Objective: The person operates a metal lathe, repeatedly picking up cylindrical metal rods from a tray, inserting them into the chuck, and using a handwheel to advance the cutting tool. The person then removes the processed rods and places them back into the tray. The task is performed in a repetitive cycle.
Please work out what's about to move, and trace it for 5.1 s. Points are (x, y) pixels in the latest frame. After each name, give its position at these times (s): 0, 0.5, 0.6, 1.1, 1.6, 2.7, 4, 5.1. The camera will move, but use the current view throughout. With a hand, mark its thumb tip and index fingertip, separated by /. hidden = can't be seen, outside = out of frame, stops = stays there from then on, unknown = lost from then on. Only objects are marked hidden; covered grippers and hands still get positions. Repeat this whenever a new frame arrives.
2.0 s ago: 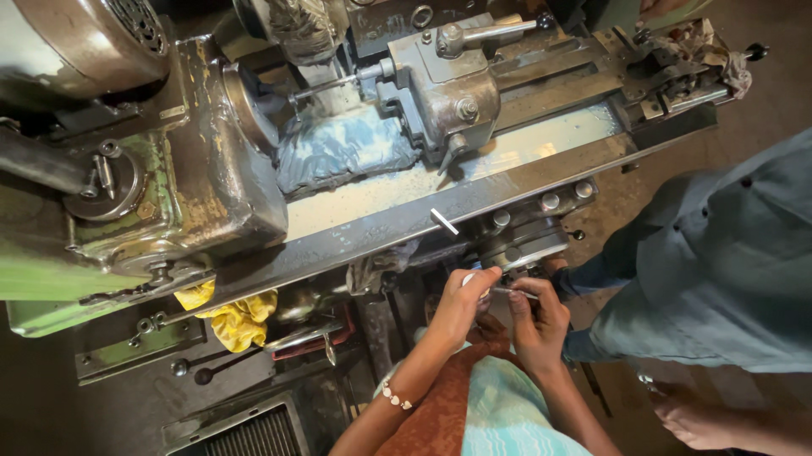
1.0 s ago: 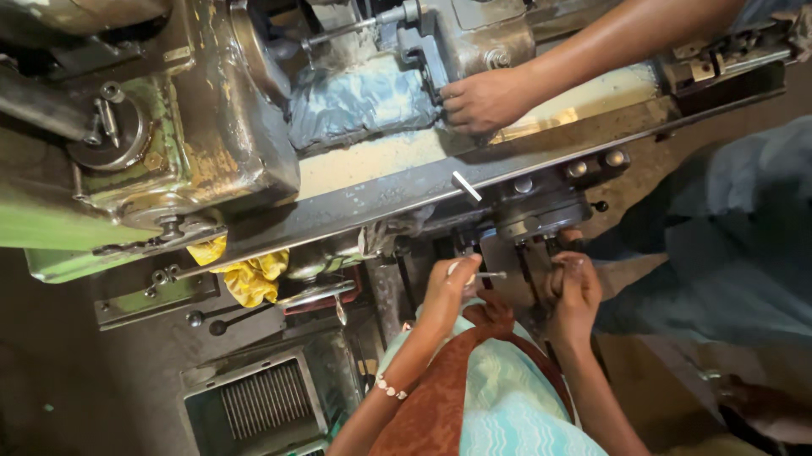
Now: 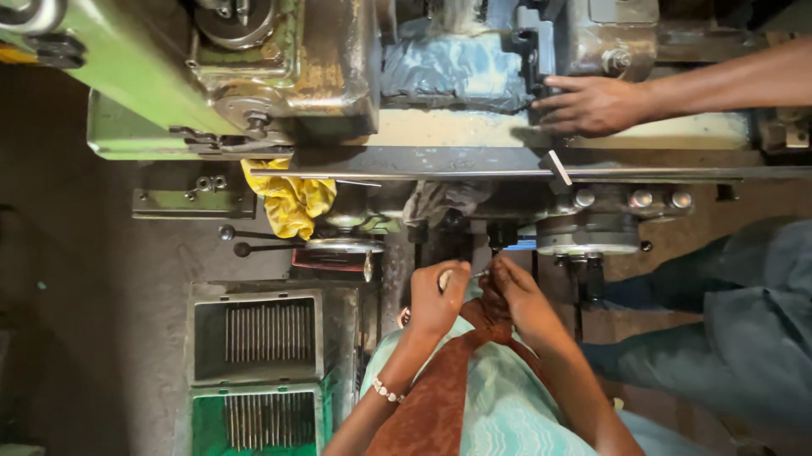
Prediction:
slim steel rod: hidden (444, 305) (444, 310) (403, 326) (313, 352) (301, 315) hidden hidden
round steel drive collar: (448, 280) (448, 262) (456, 262) hidden hidden hidden hidden hidden
left hand: (464, 264)/(457, 284) (437, 246)/(447, 280) (453, 252)/(462, 280) (399, 273)/(407, 274) (307, 334)/(296, 323) (305, 313)/(290, 305) (342, 316)/(340, 307) (333, 324)/(309, 292)
right hand: (498, 264)/(490, 282) (482, 269)/(480, 267) (495, 270)/(493, 266) (548, 237)/(546, 241) (581, 198)/(580, 200) (554, 250)/(558, 254) (556, 258)/(558, 258) (561, 256)/(561, 252)

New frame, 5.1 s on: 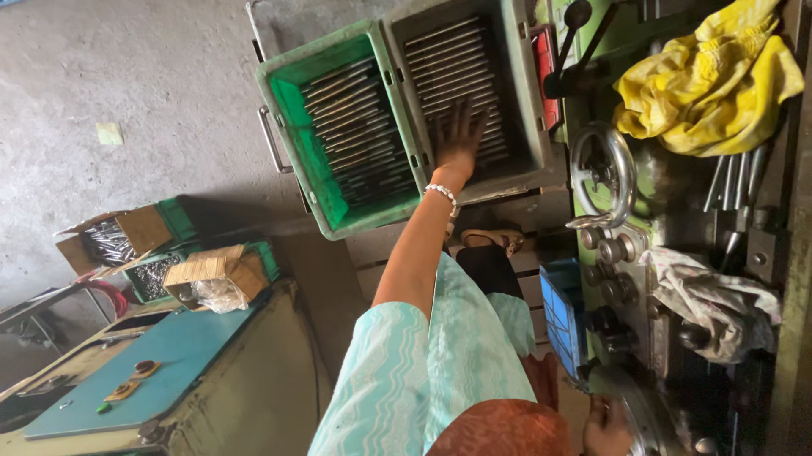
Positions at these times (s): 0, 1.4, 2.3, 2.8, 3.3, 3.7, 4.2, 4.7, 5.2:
slim steel rod: hidden hidden hidden (377, 149) (603, 324) (659, 366) (675, 380) (691, 392) (706, 404)
round steel drive collar: hidden hidden hidden (377, 135) (677, 309) (684, 364) (676, 423) (733, 434) (792, 399)
small steel hex key: hidden hidden hidden hidden (669, 323) (657, 363) (694, 390) (735, 419) (781, 453)
feed handwheel with black handle: (641, 412) (640, 404) (644, 396) (628, 431) stops
left hand: (454, 148)/(488, 105) (478, 176)/(485, 171) (386, 154)/(394, 139) (379, 150)/(379, 145) (665, 318)/(655, 318) (697, 373)/(691, 360) (651, 435)/(689, 413) outside/(760, 435) (804, 419)/(759, 403)
right hand: (597, 391)/(600, 389) (592, 374)/(594, 368) (600, 362)/(605, 358) (577, 337)/(583, 334) (674, 340)/(681, 336) (664, 384)/(656, 379) (651, 382)/(631, 398) (737, 430)/(717, 430) (760, 455)/outside

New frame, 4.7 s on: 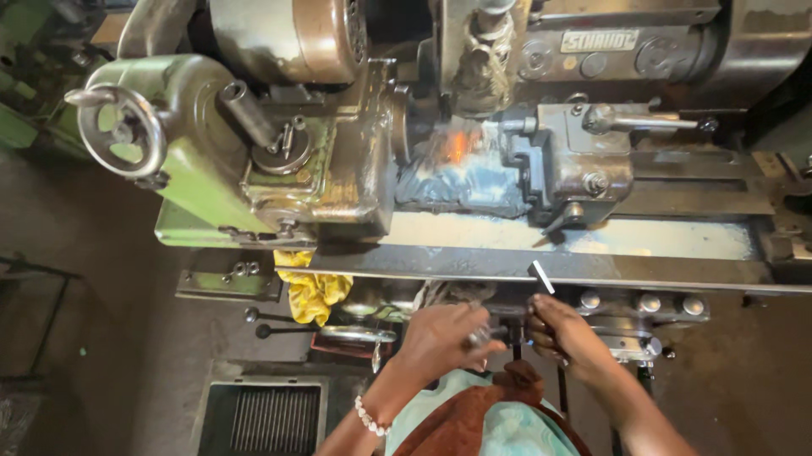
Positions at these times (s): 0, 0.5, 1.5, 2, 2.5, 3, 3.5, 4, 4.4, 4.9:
slim steel rod: (451, 352) (472, 338) (475, 317) (481, 297) (493, 242) (498, 200) (481, 198) (454, 197) (454, 198) (472, 176)
round steel drive collar: (477, 337) (471, 286) (466, 274) (475, 249) (495, 226) (498, 184) (463, 166) hidden hidden hidden
small steel hex key: (491, 318) (510, 299) (513, 283) (518, 267) (535, 247) (539, 202) hidden hidden hidden hidden
steel tailstock lever with black knob: (653, 122) (653, 122) (653, 122) (653, 122) (653, 122) (653, 122) (653, 122) (645, 143) stops
left hand: (502, 344)/(480, 319) (479, 286)/(480, 300) (499, 287)/(489, 297) (503, 262)/(493, 275) (514, 230)/(507, 260) (519, 189)/(513, 217) (477, 169)/(477, 169) (454, 155)/(453, 165) (453, 159)/(453, 164) (462, 146)/(460, 147)
right hand: (535, 298)/(533, 313) (519, 308)/(516, 295) (513, 292)/(534, 279) (519, 260)/(535, 277) (546, 241)/(548, 248) (553, 195)/(553, 207) (671, 143)/(676, 151) (681, 167)/(700, 162) (681, 167)/(690, 157) (678, 165)/(695, 155)

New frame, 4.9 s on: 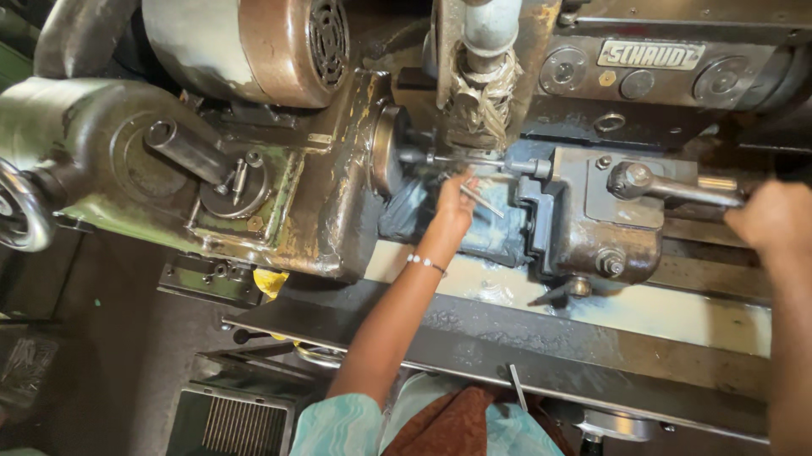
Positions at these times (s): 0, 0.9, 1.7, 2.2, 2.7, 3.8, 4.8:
slim steel rod: (477, 199) (469, 183) (467, 164) (468, 162) (471, 158) (462, 167) (462, 167)
slim steel rod: (467, 161) (461, 192) (466, 177) (463, 174) (463, 168) (407, 361) (359, 447)
round steel drive collar: hidden (443, 171) (436, 161) (436, 161) (434, 156) (421, 162) (421, 162)
round steel drive collar: (431, 160) (425, 191) (425, 191) (424, 191) (424, 185) (413, 297) (378, 383)
flat metal snap gauge: hidden hidden hidden hidden hidden (489, 355) (440, 429)
left hand: (471, 161)/(469, 160) (449, 168)/(447, 164) (444, 155)/(443, 150) (441, 155)/(443, 151) (442, 153)/(444, 144) (413, 288)/(437, 306) (381, 341)/(447, 356)
right hand: (726, 211)/(750, 202) (731, 224)/(761, 229) (734, 214)/(770, 215) (733, 214)/(769, 215) (732, 215)/(757, 209) (492, 359)/(487, 354) (447, 424)/(442, 423)

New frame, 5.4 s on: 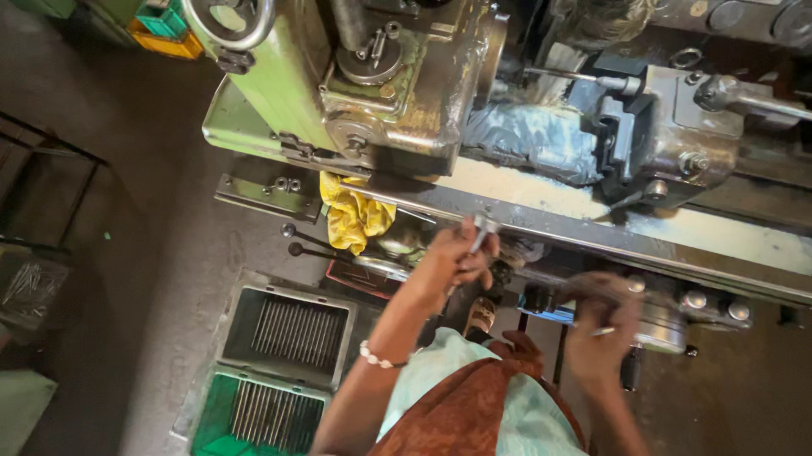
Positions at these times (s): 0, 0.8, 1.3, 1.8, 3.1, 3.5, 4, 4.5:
slim steel rod: (472, 251) (501, 289) (443, 281) (461, 284) (326, 407) (348, 384) (326, 394) (337, 397)
round steel drive collar: (486, 224) (518, 258) (443, 229) (468, 249) (306, 378) (333, 352) (310, 366) (320, 368)
small steel hex key: (604, 331) (551, 328) (521, 327) hidden hidden hidden hidden hidden
flat metal snap gauge: (546, 279) (520, 315) (501, 291) (471, 330) hidden hidden hidden hidden
stained grey rag: (488, 251) (488, 251) (488, 251) (488, 251) (488, 251) (488, 251) (613, 355) (628, 370)
left hand: (481, 222)/(498, 247) (505, 265)/(533, 270) (430, 238)/(453, 246) (451, 268)/(467, 259) (317, 372)/(319, 381) (347, 348)/(349, 357) (322, 357)/(325, 367) (329, 364)/(334, 371)
right hand: (577, 296)/(584, 286) (493, 329)/(527, 309) (510, 294)/(509, 286) (456, 350)/(468, 319) (624, 281)/(627, 276) (515, 270)/(518, 253) (662, 362)/(665, 363) (626, 337)/(621, 319)

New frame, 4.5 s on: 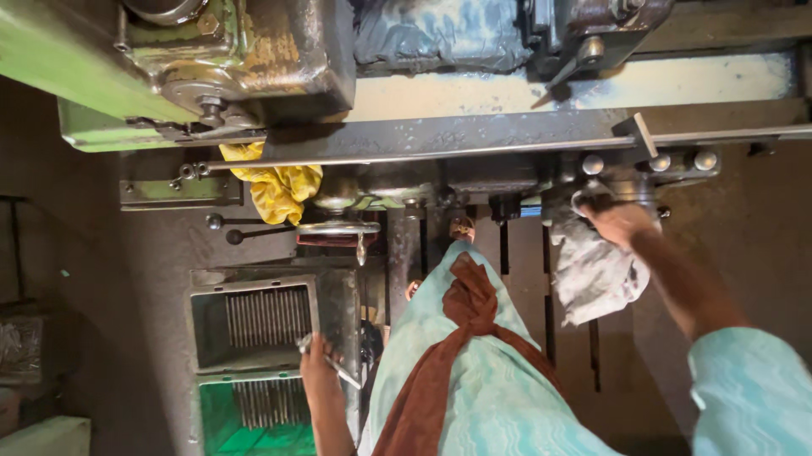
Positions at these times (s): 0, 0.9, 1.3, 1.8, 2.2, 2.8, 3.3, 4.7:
slim steel rod: (332, 364) (344, 362) (340, 366) (321, 390) (316, 392) (299, 408) (307, 387) (364, 306)
round steel drive collar: (306, 343) (316, 347) (310, 353) (287, 379) (282, 381) (263, 403) (282, 375) (363, 302)
stained grey rag: (596, 263) (580, 244) (582, 240) (572, 243) (578, 234) (582, 224) (537, 203) (446, 204)
left hand: (314, 337)/(322, 342) (322, 335)/(328, 342) (316, 343)/(326, 348) (290, 365)/(300, 372) (286, 365)/(298, 373) (267, 385)/(280, 393) (287, 359)/(298, 369) (377, 278)/(380, 300)
right hand: (601, 215)/(593, 199) (601, 206)/(604, 203) (608, 209)/(609, 203) (617, 202)/(619, 193) (626, 202)/(628, 190) (622, 201)/(627, 184) (525, 165)/(536, 149) (401, 264)/(398, 275)

